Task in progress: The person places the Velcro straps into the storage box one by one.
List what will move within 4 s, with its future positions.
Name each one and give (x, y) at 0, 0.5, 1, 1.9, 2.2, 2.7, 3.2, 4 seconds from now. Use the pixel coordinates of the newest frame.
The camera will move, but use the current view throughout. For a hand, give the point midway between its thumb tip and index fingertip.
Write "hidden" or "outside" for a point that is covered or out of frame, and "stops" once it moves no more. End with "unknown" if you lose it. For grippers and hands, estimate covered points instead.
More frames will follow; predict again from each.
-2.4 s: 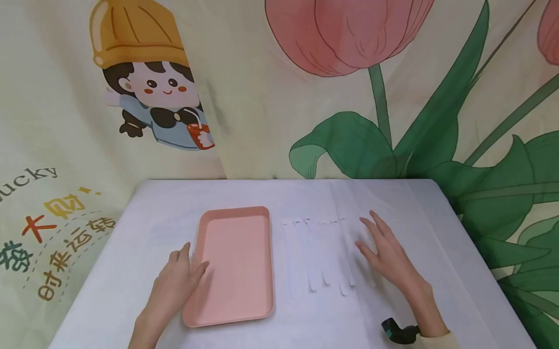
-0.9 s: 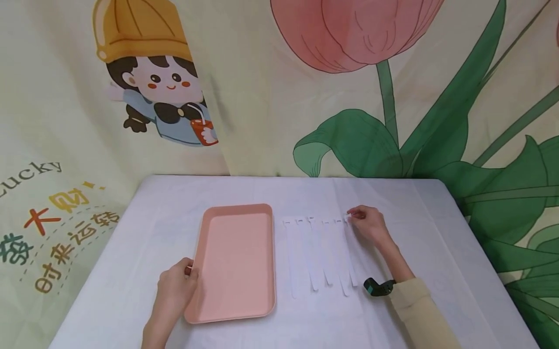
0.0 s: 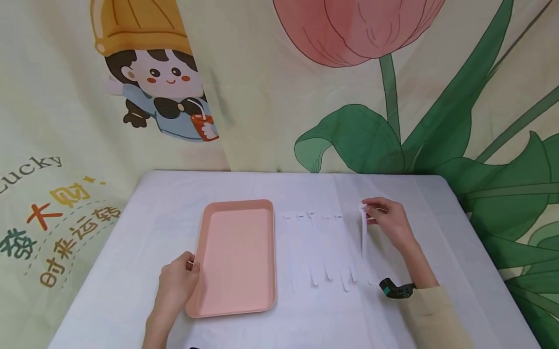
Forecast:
white Velcro strap: (364, 243) (368, 243) (360, 245) (319, 248) (307, 248) (288, 248) (272, 248) (251, 247)
right hand: (349, 204) (352, 202) (345, 199) (309, 201) (298, 201) (279, 201) (263, 201) (243, 203)

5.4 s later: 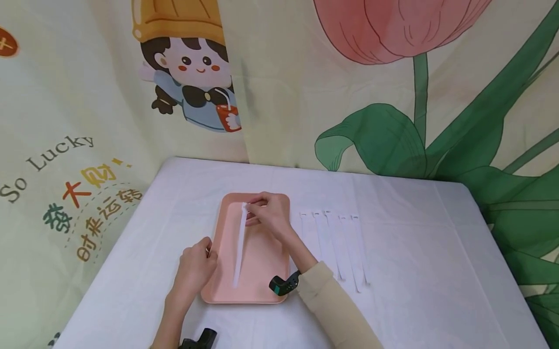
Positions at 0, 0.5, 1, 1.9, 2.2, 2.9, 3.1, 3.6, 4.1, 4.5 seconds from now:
white Velcro strap: (240, 245) (231, 247) (223, 249) (221, 253) stops
right hand: (235, 205) (226, 205) (219, 209) (216, 213) (218, 210) (237, 204) (242, 203) (263, 204) (288, 205) (307, 204)

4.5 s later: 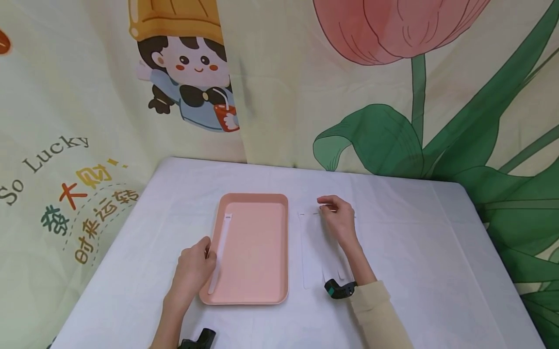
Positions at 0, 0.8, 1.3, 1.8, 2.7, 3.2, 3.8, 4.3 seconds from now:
white Velcro strap: (332, 246) (332, 246) (332, 247) (334, 246) (335, 244) (337, 245) (322, 245) (313, 244)
right hand: (305, 203) (313, 201) (312, 206) (315, 208) (317, 203) (318, 201) (311, 201) (304, 198)

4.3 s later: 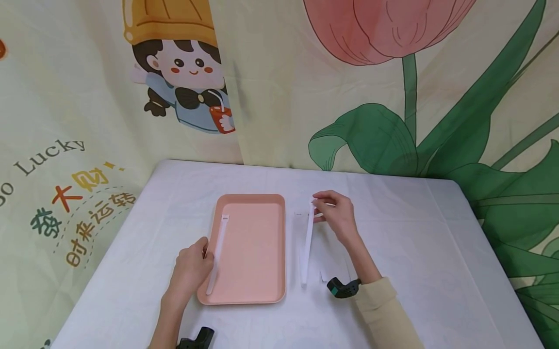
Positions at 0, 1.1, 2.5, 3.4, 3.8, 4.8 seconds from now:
white Velcro strap: (308, 242) (280, 242) (252, 240) (239, 244) (237, 245) (231, 244)
right hand: (299, 198) (271, 198) (244, 199) (232, 204) (229, 207) (223, 207)

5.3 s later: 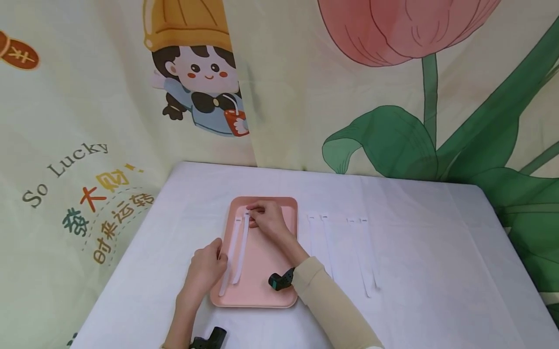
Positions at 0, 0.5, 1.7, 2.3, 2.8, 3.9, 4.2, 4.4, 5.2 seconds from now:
right hand: (235, 210) (241, 208) (294, 199) (310, 201) (311, 207) (311, 212) (311, 211) (311, 213) (316, 205)

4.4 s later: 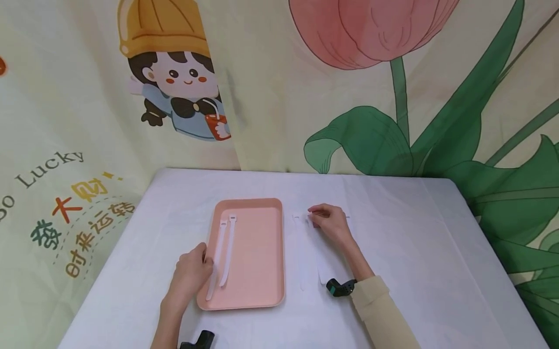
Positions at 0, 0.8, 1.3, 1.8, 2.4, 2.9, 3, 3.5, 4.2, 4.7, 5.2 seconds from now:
white Velcro strap: (314, 250) (317, 249) (316, 248) (306, 247) (292, 247) (283, 244) (281, 244) (274, 244) (264, 242) (258, 248) (244, 250)
right hand: (295, 212) (300, 205) (299, 202) (292, 201) (279, 200) (267, 199) (265, 198) (256, 198) (244, 197) (243, 198) (235, 205)

